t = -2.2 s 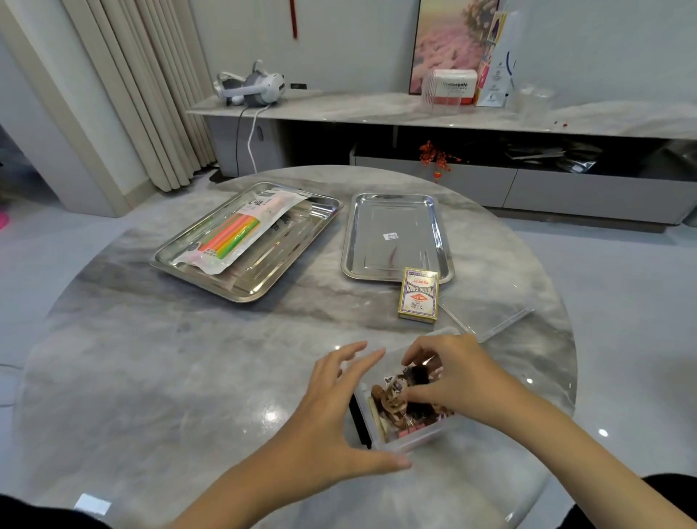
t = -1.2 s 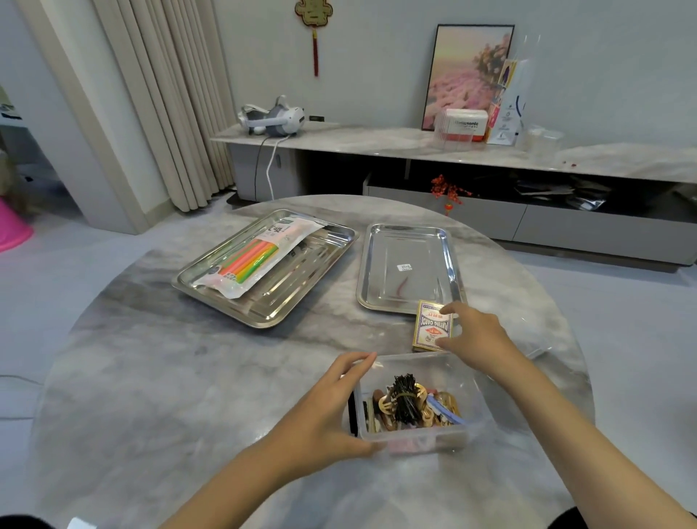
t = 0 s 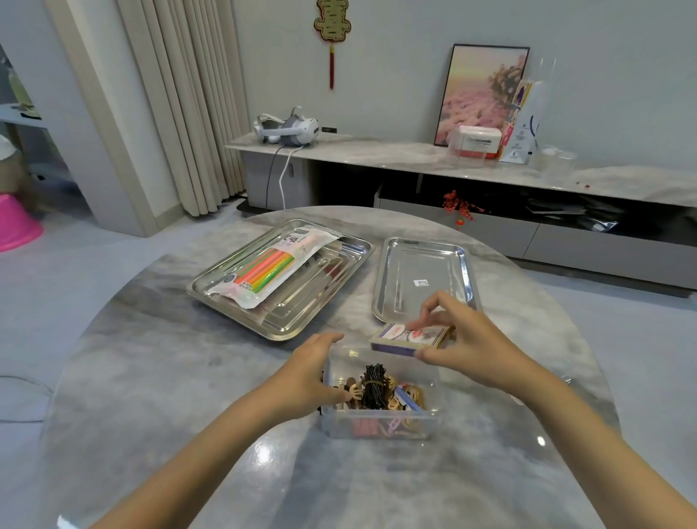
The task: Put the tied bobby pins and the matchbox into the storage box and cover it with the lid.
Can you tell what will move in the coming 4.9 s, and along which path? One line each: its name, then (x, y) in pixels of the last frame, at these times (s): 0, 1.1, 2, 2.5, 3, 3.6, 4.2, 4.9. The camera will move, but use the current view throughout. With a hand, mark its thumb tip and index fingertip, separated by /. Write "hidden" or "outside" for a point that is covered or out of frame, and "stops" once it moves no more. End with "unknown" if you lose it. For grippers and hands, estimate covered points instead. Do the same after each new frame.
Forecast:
printed matchbox with gold border: (409, 338) (415, 377) (390, 383) stops
bundle of black bobby pins: (375, 386) (359, 394) stops
clear plastic lid: (544, 373) (544, 373) (544, 373) (544, 373) (535, 376) (542, 396) (469, 294) (396, 346)
left hand: (353, 391)/(347, 328) (346, 370)/(356, 336) (340, 364)/(357, 334) (341, 365)/(357, 335) (339, 364)/(357, 337) (340, 365)/(351, 337) (341, 367)/(351, 338) (340, 337)/(350, 342)
right hand: (416, 354)/(423, 322) (425, 399)/(416, 367) (409, 401)/(388, 372) (476, 355)/(462, 333) (490, 372)/(489, 352) (475, 383)/(468, 355) (501, 281)/(501, 269) (430, 348)/(427, 344)

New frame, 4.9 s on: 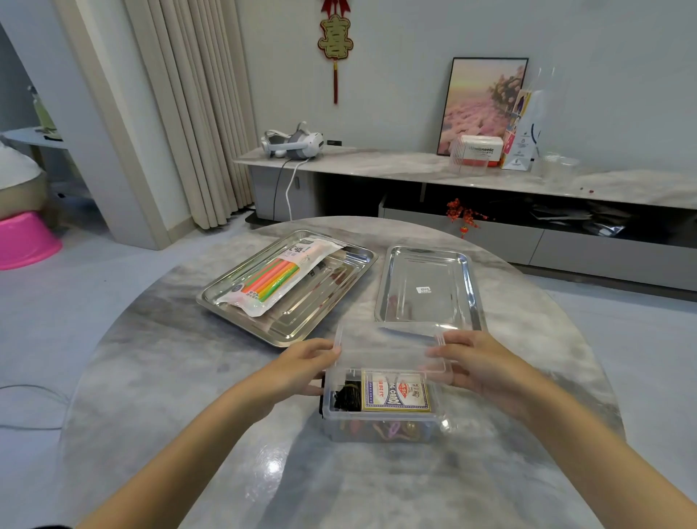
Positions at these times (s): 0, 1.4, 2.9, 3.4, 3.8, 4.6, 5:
clear plastic storage box: (382, 404) (384, 402) (381, 399) (388, 381) (420, 316) (439, 298) (436, 300)
printed matchbox with gold border: (395, 390) (395, 390) (395, 390) (399, 367) (428, 307) (448, 291) (445, 294)
bundle of black bobby pins: (348, 396) (348, 396) (348, 396) (363, 360) (402, 300) (418, 284) (413, 290)
clear plastic lid: (390, 348) (387, 381) (383, 378) (393, 352) (433, 288) (450, 270) (444, 276)
left hand: (341, 342)/(351, 348) (339, 382)/(337, 353) (332, 360)/(325, 351) (342, 356)/(332, 346) (377, 313)/(374, 286) (402, 289)/(404, 265) (371, 295)/(375, 271)
right hand: (428, 353)/(425, 348) (428, 378)/(412, 342) (419, 363)/(415, 365) (432, 354)/(421, 332) (468, 291)/(460, 279) (469, 319)/(467, 285) (479, 318)/(459, 297)

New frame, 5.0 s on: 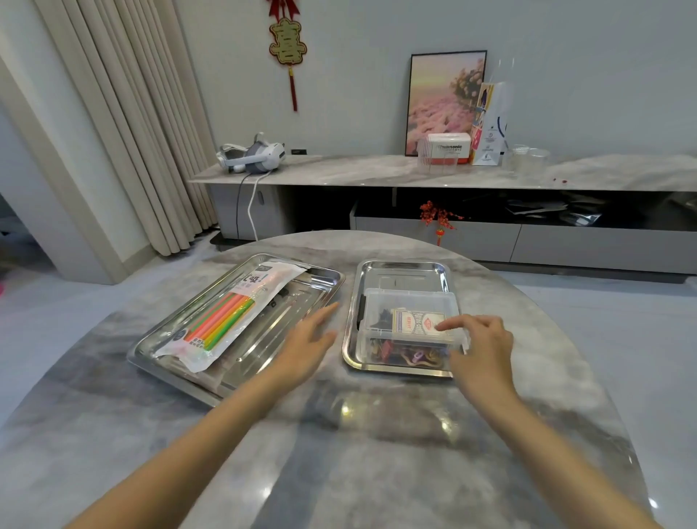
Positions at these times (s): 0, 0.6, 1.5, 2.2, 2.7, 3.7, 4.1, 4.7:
clear plastic storage box: (409, 333) (407, 332) (407, 333) (420, 359) (444, 415) (482, 513) outside outside
printed matchbox with gold border: (419, 324) (420, 325) (419, 326) (432, 353) (454, 405) (501, 509) (497, 528) outside
bundle of black bobby pins: (382, 322) (383, 322) (381, 323) (389, 348) (406, 406) (432, 508) outside outside
clear plastic lid: (411, 316) (409, 316) (409, 317) (423, 343) (446, 394) (486, 492) (483, 510) outside
small steel tray: (404, 316) (406, 314) (405, 316) (419, 337) (428, 382) (455, 458) (453, 475) (449, 506)
large steel tray: (242, 325) (242, 324) (234, 365) (231, 390) (230, 423) (230, 486) (225, 503) outside
pack of colorful straws: (229, 314) (229, 313) (210, 366) (203, 393) (200, 426) (194, 489) (187, 507) outside
left hand: (334, 333)/(337, 302) (195, 414)/(226, 392) (246, 528)/(269, 483) outside/(278, 509) outside/(287, 526) outside outside outside
right hand: (461, 349)/(436, 326) (427, 387)/(411, 343) (425, 391)/(413, 358) (459, 429)/(418, 390) (498, 502)/(458, 470) outside outside outside

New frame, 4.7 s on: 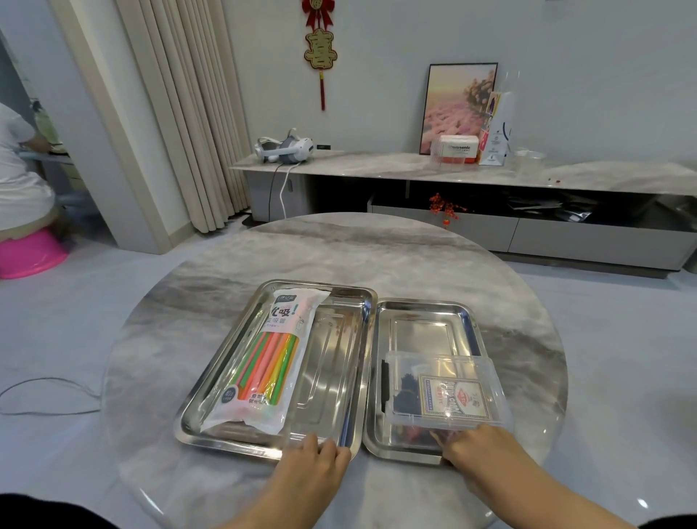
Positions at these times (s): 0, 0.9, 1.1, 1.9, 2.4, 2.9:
bundle of black bobby pins: (407, 395) hidden hidden (396, 399) stops
pack of colorful straws: (267, 360) (263, 361) (263, 362) (262, 359) (262, 357) (266, 397)
left hand: (304, 478)/(316, 480) (297, 513)/(326, 461) (296, 511)/(326, 459) unknown

